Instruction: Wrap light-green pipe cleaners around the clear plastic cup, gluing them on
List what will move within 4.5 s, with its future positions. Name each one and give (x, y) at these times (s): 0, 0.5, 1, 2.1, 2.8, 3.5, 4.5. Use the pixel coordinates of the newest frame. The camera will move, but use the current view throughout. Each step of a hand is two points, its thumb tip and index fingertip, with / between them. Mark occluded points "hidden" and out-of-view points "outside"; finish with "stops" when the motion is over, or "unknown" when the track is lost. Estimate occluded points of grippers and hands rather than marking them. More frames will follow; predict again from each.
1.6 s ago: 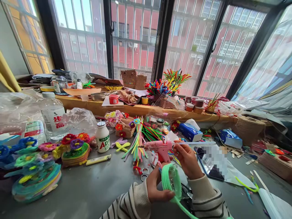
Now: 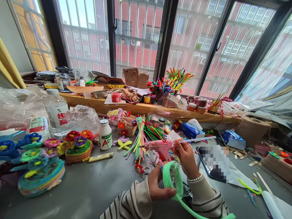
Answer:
clear plastic cup wrapped in light-green pipe cleaner: (173, 179) (173, 178) (158, 158) (138, 144) (141, 147) (148, 157) (126, 139)
pink hot glue gun: (162, 148) (161, 147) (184, 136) (175, 147) (182, 146) (188, 145) (180, 164)
long translucent glue stick: (196, 140) (195, 142) hidden (197, 141) hidden hidden (201, 162)
left hand: (175, 194)/(175, 169) (173, 190)/(175, 166) (154, 160)/(160, 149) (135, 143)/(134, 145) (147, 154)/(134, 134) (148, 169)/(144, 149) (134, 144)/(113, 127)
right hand: (176, 141)/(175, 144) (167, 153)/(166, 155) (186, 140)/(180, 140) (165, 154)/(172, 154) unknown

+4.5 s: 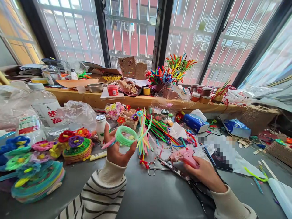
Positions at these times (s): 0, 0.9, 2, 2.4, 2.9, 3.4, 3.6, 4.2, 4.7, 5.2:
clear plastic cup wrapped in light-green pipe cleaner: (126, 136) (140, 147) (144, 153) (143, 152) (141, 152) (132, 142) (120, 136) (106, 131) (115, 132) (118, 132)
pink hot glue gun: (185, 156) (168, 164) (168, 164) (168, 164) (168, 164) (168, 164) (168, 164) (168, 164) (182, 160) (182, 160)
long translucent glue stick: (208, 154) (194, 153) (194, 153) (194, 153) (194, 153) (194, 153) (194, 153) (194, 153) (201, 152) (200, 151)
left hand: (136, 141)/(110, 124) (144, 154)/(132, 135) (147, 162)/(133, 142) (147, 160)/(132, 140) (148, 160)/(139, 143) (140, 151)/(115, 128) (123, 140)/(108, 123) (93, 133)/(108, 125) (105, 132)/(115, 127) (111, 131)/(118, 128)
right hand: (183, 162)/(189, 167) (136, 140)/(135, 134) (157, 119)/(158, 127) (133, 137)/(131, 139) (132, 138)/(133, 142) (163, 117)/(167, 130) (157, 121)/(159, 128) (154, 139)/(153, 143) (181, 162)/(190, 161) (182, 164)/(188, 166)

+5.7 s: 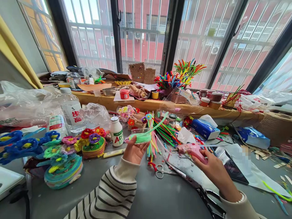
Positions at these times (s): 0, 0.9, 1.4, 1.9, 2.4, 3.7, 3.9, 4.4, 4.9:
clear plastic cup wrapped in light-green pipe cleaner: (141, 136) (156, 146) stops
pink hot glue gun: (193, 151) (183, 140) (182, 141) (183, 142) (183, 141) (185, 141) (186, 141) (188, 141) (190, 141)
long translucent glue stick: (214, 145) (204, 131) (209, 131) (211, 131) (213, 131) (220, 130) (223, 130) (226, 129) (230, 130)
left hand: (137, 134)/(141, 134) (152, 143)/(153, 144) (152, 143)/(152, 145) (152, 142)/(153, 145) (152, 142)/(151, 145) (149, 143)/(148, 145) stops
right hand: (192, 155)/(197, 154) (179, 147)/(187, 142) (178, 148)/(187, 142) (179, 148)/(188, 142) (180, 148)/(189, 142) (183, 147)/(190, 142) (184, 148)/(191, 142) (186, 148)/(193, 141) (188, 148)/(196, 142)

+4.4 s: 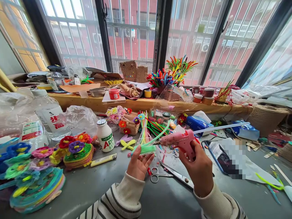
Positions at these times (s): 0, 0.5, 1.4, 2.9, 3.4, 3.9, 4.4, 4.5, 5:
pink hot glue gun: (182, 142) (185, 142) (183, 142) (186, 141) (188, 142) (188, 142) stops
long translucent glue stick: (221, 127) (226, 127) (225, 127) (232, 127) (235, 128) (237, 127) (241, 128) (241, 128) (244, 129)
left hand: (141, 147)/(142, 148) (141, 146)/(142, 147) (142, 146)/(143, 146) (139, 146)/(144, 144) (138, 147)/(147, 143) (137, 148)/(148, 142) (135, 148)/(148, 143) stops
right hand: (181, 149)/(188, 141) (183, 149)/(191, 142) (181, 149)/(188, 142) (184, 149)/(192, 143) (186, 149)/(194, 143) (188, 149)/(194, 144) (189, 151)/(195, 146) stops

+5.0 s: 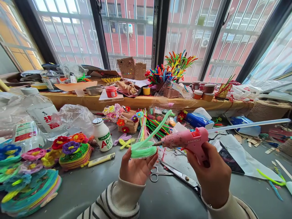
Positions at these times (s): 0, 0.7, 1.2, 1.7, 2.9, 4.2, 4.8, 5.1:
clear plastic cup wrapped in light-green pipe cleaner: (144, 150) (143, 150) (143, 150) (143, 150) (135, 142) (134, 144) stops
pink hot glue gun: (190, 141) (190, 141) (190, 141) (190, 140) (191, 145) (169, 165) stops
long translucent glue stick: (248, 125) (247, 125) (247, 125) (246, 124) (216, 138) (199, 150) stops
left hand: (132, 147)/(146, 141) (131, 148)/(145, 141) (131, 148)/(145, 141) (129, 149)/(145, 141) (123, 142)/(138, 135) (128, 143)/(137, 139) stops
right hand: (190, 149)/(197, 144) (190, 149)/(197, 144) (190, 149)/(197, 143) (191, 149)/(197, 144) (189, 150)/(196, 145) (153, 136)/(154, 139) stops

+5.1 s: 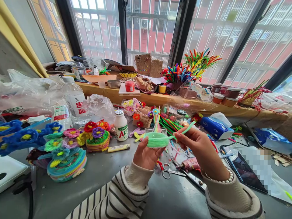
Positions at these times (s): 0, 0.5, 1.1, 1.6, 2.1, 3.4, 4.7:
clear plastic cup wrapped in light-green pipe cleaner: (156, 139) (158, 140) (158, 141) (158, 143) (158, 145) (161, 141) (159, 140)
left hand: (148, 137)/(156, 134) (147, 138)/(158, 134) (146, 138)/(159, 135) (144, 140)/(164, 137) (144, 140)/(164, 138) (149, 134)/(158, 133) (161, 141)/(162, 136)
right hand: (175, 134)/(177, 137) (175, 136)/(178, 139) (173, 140)/(177, 140) (173, 140)/(176, 143) (174, 140)/(179, 144) (169, 143)/(172, 144) (166, 143)/(169, 144)

